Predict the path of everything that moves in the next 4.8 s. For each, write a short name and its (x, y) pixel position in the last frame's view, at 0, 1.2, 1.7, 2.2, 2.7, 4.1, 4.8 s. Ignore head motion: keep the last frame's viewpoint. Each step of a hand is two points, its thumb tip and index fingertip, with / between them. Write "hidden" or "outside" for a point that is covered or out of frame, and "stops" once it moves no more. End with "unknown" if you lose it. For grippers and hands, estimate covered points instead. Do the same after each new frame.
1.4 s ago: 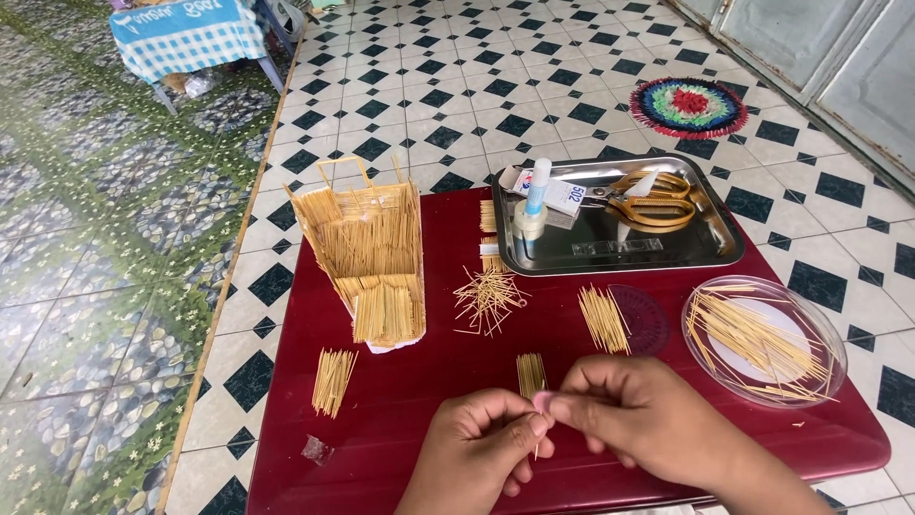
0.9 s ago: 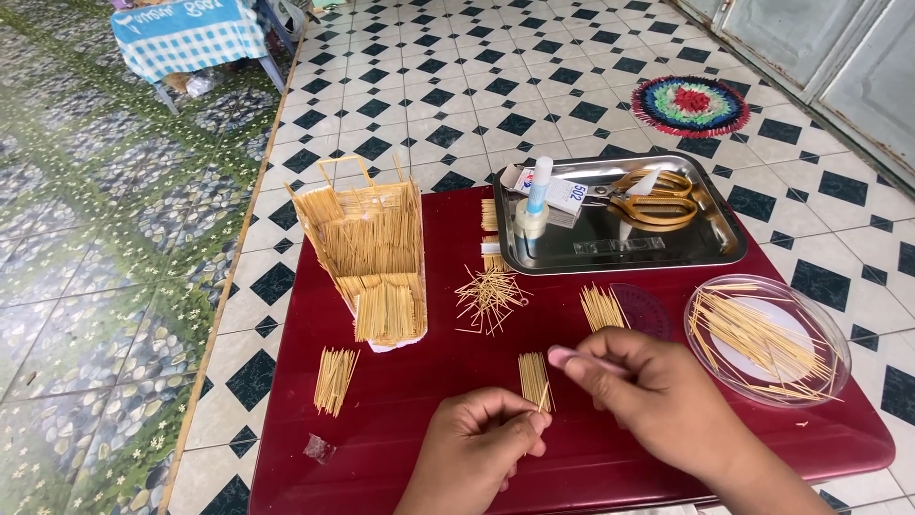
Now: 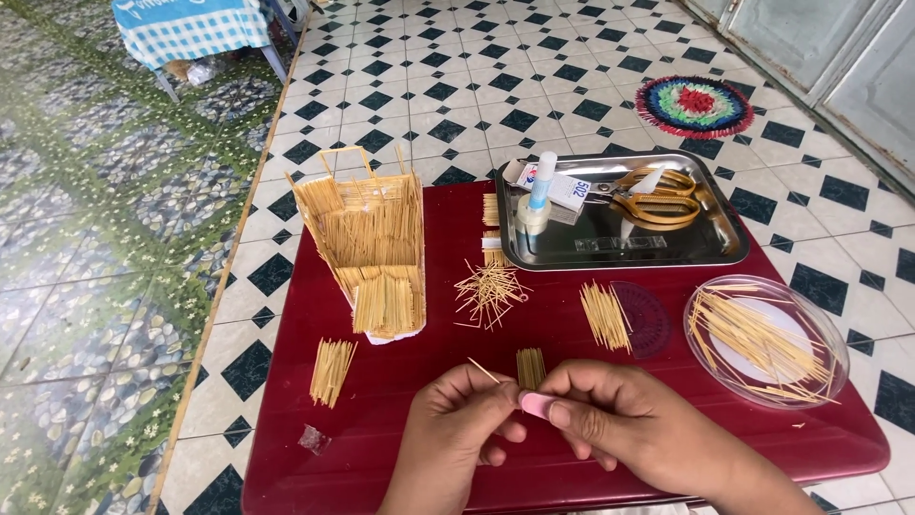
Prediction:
pink nail file: (542, 406) (548, 382) (577, 352) (584, 395) (583, 402) stops
wooden toothpick: (496, 381) (536, 415) (535, 399) (530, 396) (535, 402) stops
left hand: (516, 387)/(514, 392) (545, 419)/(551, 425) (541, 414)/(547, 422) (538, 409)/(544, 412) (545, 410)/(548, 421) stops
right hand: (548, 410)/(538, 426) (552, 386)/(561, 413) (573, 359)/(573, 370) (536, 464)/(527, 337) (533, 458)/(520, 358) (534, 460)/(523, 371) (534, 462)/(523, 370)

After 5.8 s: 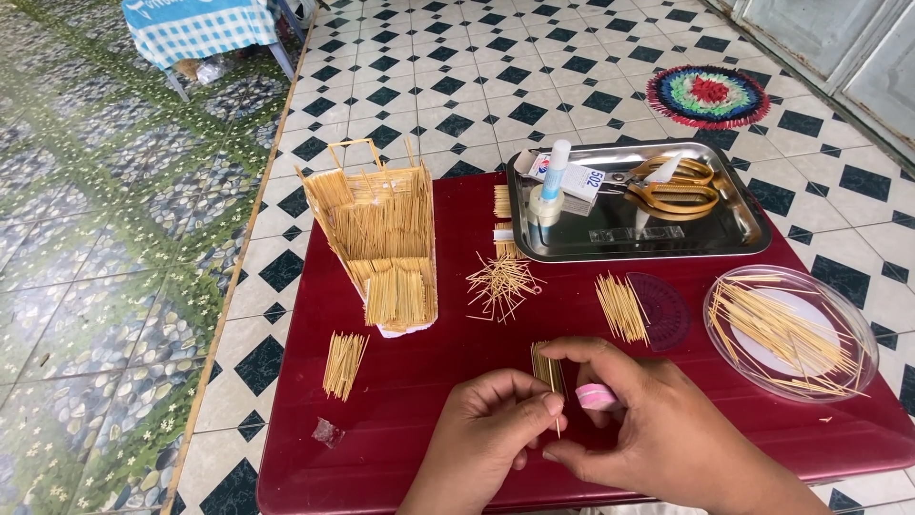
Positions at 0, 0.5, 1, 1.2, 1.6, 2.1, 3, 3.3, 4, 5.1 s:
pink nail file: (598, 396) (597, 397) (595, 397) (595, 398) (595, 399) (623, 365) (802, 300) (774, 291) (805, 273) (618, 353)
wooden toothpick: (555, 399) (554, 400) (552, 400) (552, 400) (552, 401) (518, 365) hidden hidden hidden hidden
left hand: (560, 399)/(559, 411) (564, 402)/(561, 412) (558, 399)/(567, 408) (558, 397)/(560, 415) (564, 403)/(553, 418) (522, 377)/(527, 378) (521, 379)/(532, 371) (521, 381)/(534, 373) (517, 374)/(532, 366) (580, 408)/(581, 400)
right hand: (551, 457)/(538, 356) (550, 455)/(538, 359) (549, 456)/(540, 360) (548, 456)/(539, 359) (549, 456)/(540, 361) (578, 401)/(578, 312) (772, 312)/(803, 341) (749, 285)/(768, 312) (766, 280)/(768, 302) (570, 370)/(565, 365)

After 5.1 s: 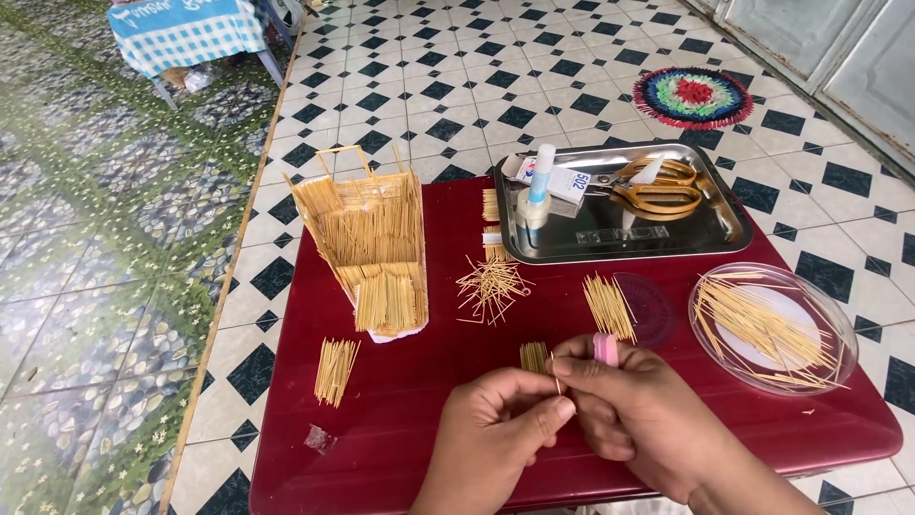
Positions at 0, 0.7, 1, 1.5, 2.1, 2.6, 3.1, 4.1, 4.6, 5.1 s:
pink nail file: (606, 351) (563, 357) (557, 361) (574, 358) (568, 367) (561, 351) (557, 387) (591, 391) stops
wooden toothpick: (558, 383) (553, 390) (552, 394) (547, 384) (539, 393) (553, 396) (545, 418) (545, 397) stops
left hand: (570, 405)/(570, 398) (565, 411)/(559, 407) (559, 405)/(558, 410) (553, 399)/(557, 413) (537, 389)/(537, 407) (560, 414)/(565, 417) (550, 413)/(564, 415) (554, 400)/(557, 408) stops
right hand: (560, 368)/(554, 364) (574, 367)/(574, 392) (564, 371)/(569, 396) (581, 361)/(594, 390) (579, 370)/(561, 391) (565, 362)/(575, 385) (562, 390)/(567, 416) (549, 452)/(531, 343) (551, 450)/(529, 358) (554, 448)/(535, 360)

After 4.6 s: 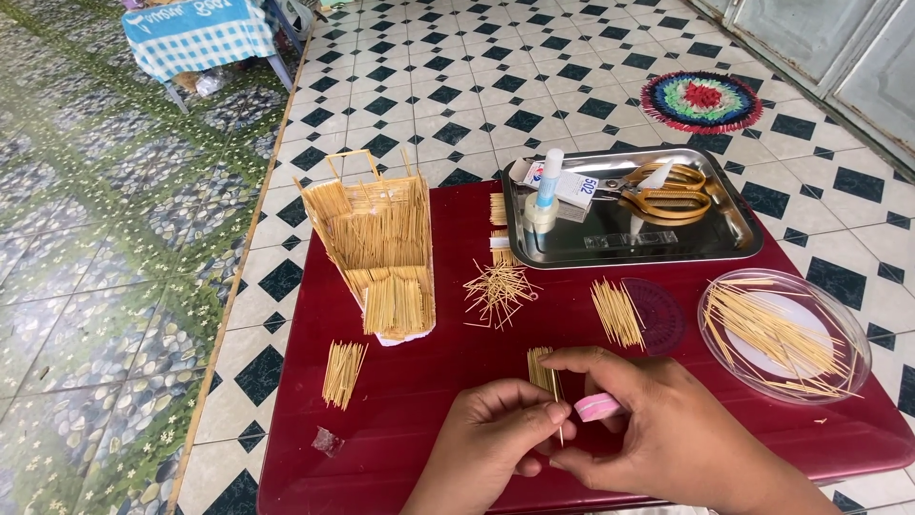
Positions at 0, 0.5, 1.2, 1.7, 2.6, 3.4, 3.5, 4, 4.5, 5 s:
pink nail file: (598, 406) (595, 403) (615, 394) (601, 408) (796, 289) (750, 318) (747, 318) (748, 320) (797, 304) (795, 307)
wooden toothpick: (558, 408) (555, 406) (540, 391) (544, 391) hidden hidden hidden hidden hidden hidden
left hand: (564, 406)/(568, 416) (559, 403)/(564, 417) (540, 392)/(548, 404) (534, 390)/(539, 400) (487, 344)/(486, 322) (484, 360)/(499, 348) (486, 361)/(501, 348) stops
right hand: (560, 458)/(538, 365) (564, 456)/(545, 366) (569, 426)/(567, 374) (559, 408)/(555, 396) (775, 284)/(795, 321) (733, 324)/(776, 363) (731, 318)/(776, 363) (728, 320)/(779, 365) (767, 312)/(799, 340) (765, 311)/(792, 334)

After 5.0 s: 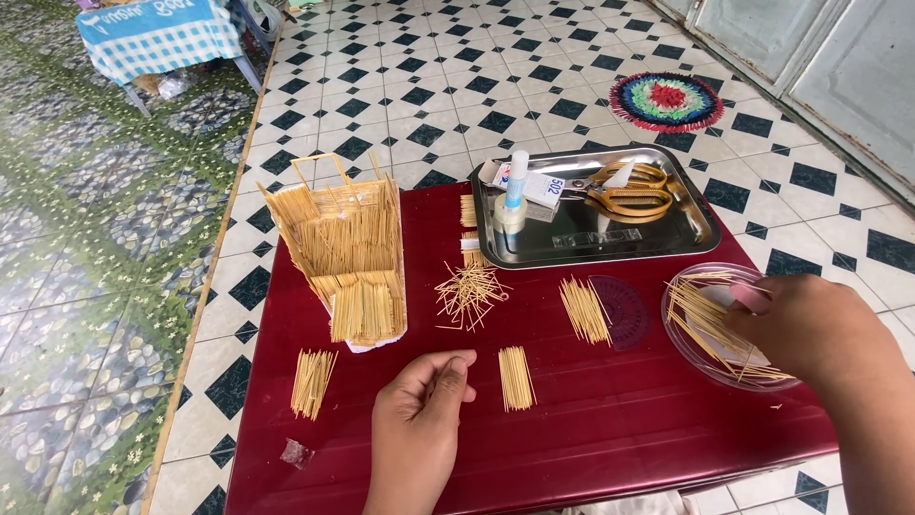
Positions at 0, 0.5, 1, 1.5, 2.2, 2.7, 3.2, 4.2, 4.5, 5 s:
pink nail file: (749, 298) (743, 291) (581, 373) (583, 366) (551, 366) (557, 339) (533, 361) (556, 356) (535, 388) (546, 354)
wooden toothpick: (746, 285) (739, 277) (564, 361) (538, 371) (522, 364) (522, 372) (521, 376) (519, 382) (511, 393) (516, 395)
left hand: (459, 364)/(474, 354) (463, 365)/(476, 354) (521, 376)/(520, 353) (511, 372)/(514, 382) (516, 386)/(522, 389) (515, 390)/(528, 400) (513, 387)/(534, 410) (514, 403)/(529, 416) (514, 385)/(520, 392) (521, 384)/(524, 379)
right hand: (722, 302)/(748, 324) (718, 294)/(742, 317) (567, 385)/(569, 383) (562, 394)/(550, 384) (552, 370)/(560, 394) (558, 346)/(566, 374) (533, 371)/(545, 396) (561, 367)/(541, 363) (549, 397)/(532, 399) (556, 362)/(549, 378)

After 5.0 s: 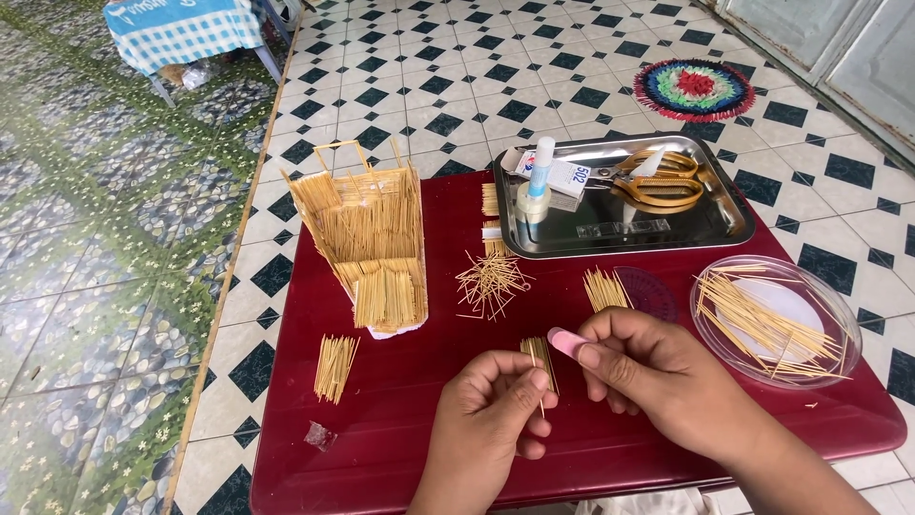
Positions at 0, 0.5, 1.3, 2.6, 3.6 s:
pink nail file: (570, 345) (576, 339) (558, 364) (587, 386) (606, 387)
wooden toothpick: (539, 385) (550, 383) (554, 403) (552, 391) (552, 381)
left hand: (544, 374)/(547, 370) (557, 396)/(560, 394) (559, 400)/(568, 400) (556, 389)/(562, 398) (541, 381)/(545, 393)
right hand: (581, 353)/(574, 369) (583, 345)/(586, 366) (567, 373)/(570, 390) (556, 441)/(536, 352) (563, 396)/(567, 387)

